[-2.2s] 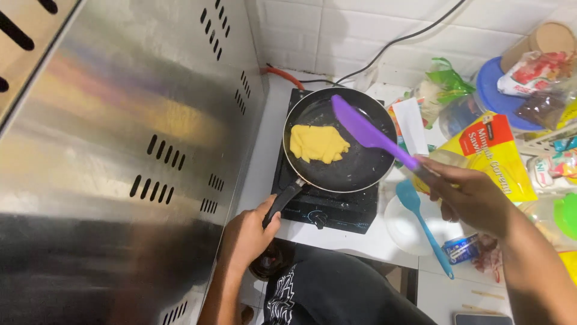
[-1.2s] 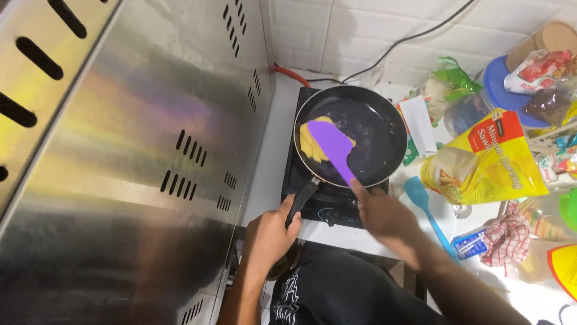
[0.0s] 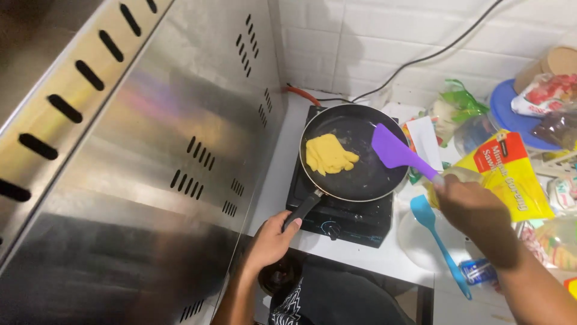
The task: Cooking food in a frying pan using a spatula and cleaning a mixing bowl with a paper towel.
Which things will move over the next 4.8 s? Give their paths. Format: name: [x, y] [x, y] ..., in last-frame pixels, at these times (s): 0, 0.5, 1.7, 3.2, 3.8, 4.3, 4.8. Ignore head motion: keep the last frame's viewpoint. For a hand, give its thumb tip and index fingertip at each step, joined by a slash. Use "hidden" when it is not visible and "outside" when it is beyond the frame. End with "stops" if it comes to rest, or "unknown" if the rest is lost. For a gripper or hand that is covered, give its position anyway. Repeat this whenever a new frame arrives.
purple silicone spatula: [415, 162] [345, 180] [383, 145] [383, 152] [371, 178] [377, 170] [379, 170]
yellow dough lump: [329, 154] [315, 151] [339, 146] [346, 147] [348, 141] [346, 153] [346, 149]
right hand: [430, 183]/[450, 186] [361, 194]/[366, 215] [402, 162]/[413, 185] [403, 168]/[412, 190] [397, 204]/[399, 202] [400, 198]/[405, 198] [414, 196]/[412, 190]

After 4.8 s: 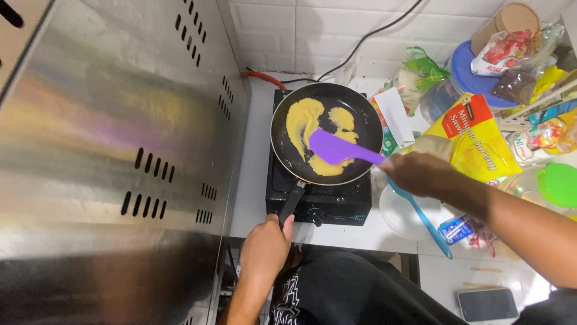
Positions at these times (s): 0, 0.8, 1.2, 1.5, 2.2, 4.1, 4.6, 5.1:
purple silicone spatula: [356, 152] [342, 154] [353, 91] [325, 122] [370, 147] [399, 140] [385, 186] [463, 262]
yellow dough lump: [320, 135] [314, 148] [314, 146] [313, 152] [317, 157] [331, 131] stops
left hand: [291, 218]/[277, 234] [287, 216]/[275, 233] [284, 211]/[271, 231] [280, 207]/[271, 227] [288, 212]/[280, 233] [255, 248]/[266, 244] unknown
right hand: [394, 174]/[391, 167] [386, 167]/[377, 157] [377, 95]/[393, 98] [356, 117]/[359, 108] [395, 150]/[416, 160] [415, 201]/[417, 179] [397, 242]/[402, 217] outside/[462, 323]

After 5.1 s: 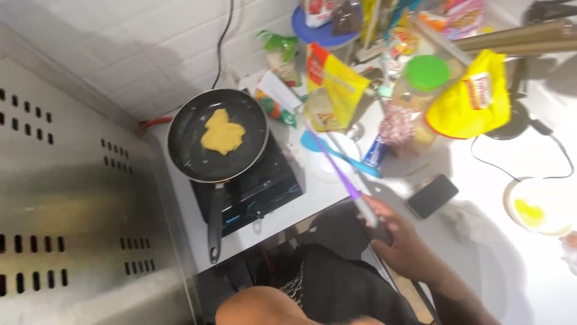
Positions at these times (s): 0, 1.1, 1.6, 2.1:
purple silicone spatula: [341, 175] [250, 136] hidden hidden
left hand: outside [337, 254]/[332, 256] unknown
right hand: [371, 235]/[363, 221] [276, 177]/[268, 156] [398, 267]/[390, 239] outside

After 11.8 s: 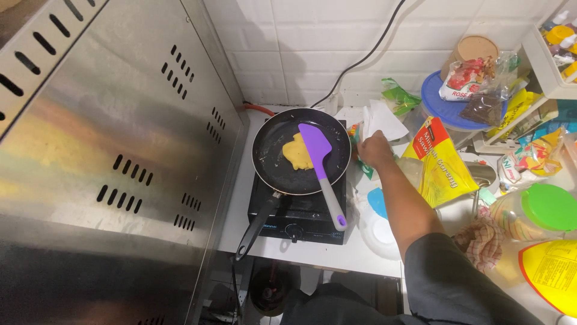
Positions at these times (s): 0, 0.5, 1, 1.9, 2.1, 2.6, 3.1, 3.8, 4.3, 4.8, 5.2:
white paper towel: [383, 121] [386, 121] [416, 154] outside outside hidden outside outside outside outside hidden
right hand: [360, 144]/[372, 143] [368, 149]/[372, 145] [455, 197]/[458, 203] outside outside unknown

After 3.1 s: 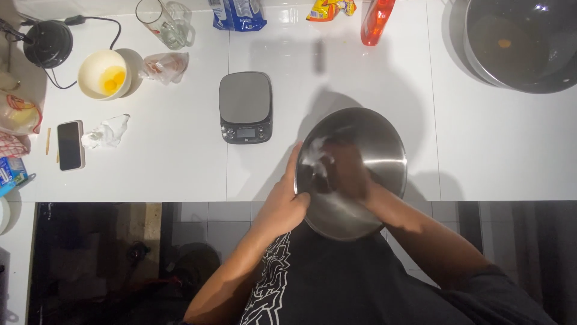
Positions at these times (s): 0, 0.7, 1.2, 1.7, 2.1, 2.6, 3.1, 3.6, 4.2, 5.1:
white paper towel: [316, 157] [308, 158] [309, 181] [319, 216] [355, 106] [320, 215] [301, 245] [324, 129] [303, 162] [319, 156]
stainless steel mixing bowl: [351, 173] [339, 164] [343, 169] [348, 169] [351, 167] [355, 163] [313, 184] [323, 189] [322, 201] [329, 195]
left hand: [301, 203]/[299, 144] [290, 192]/[295, 131] [296, 190]/[298, 132] [304, 200]/[300, 140] [307, 195]/[303, 135] [309, 191]/[309, 134] [288, 90]/[316, 113] [349, 117]/[351, 113] [333, 132]/[357, 141] [340, 135]/[372, 120]
right hand: [314, 159]/[314, 154] [325, 168]/[327, 169] [299, 194]/[301, 183] [321, 207]/[317, 214] [332, 129]/[343, 123] [322, 213]/[319, 210] [303, 237]/[293, 234] [330, 123]/[340, 131] [308, 157]/[309, 161] [326, 156]/[327, 151]

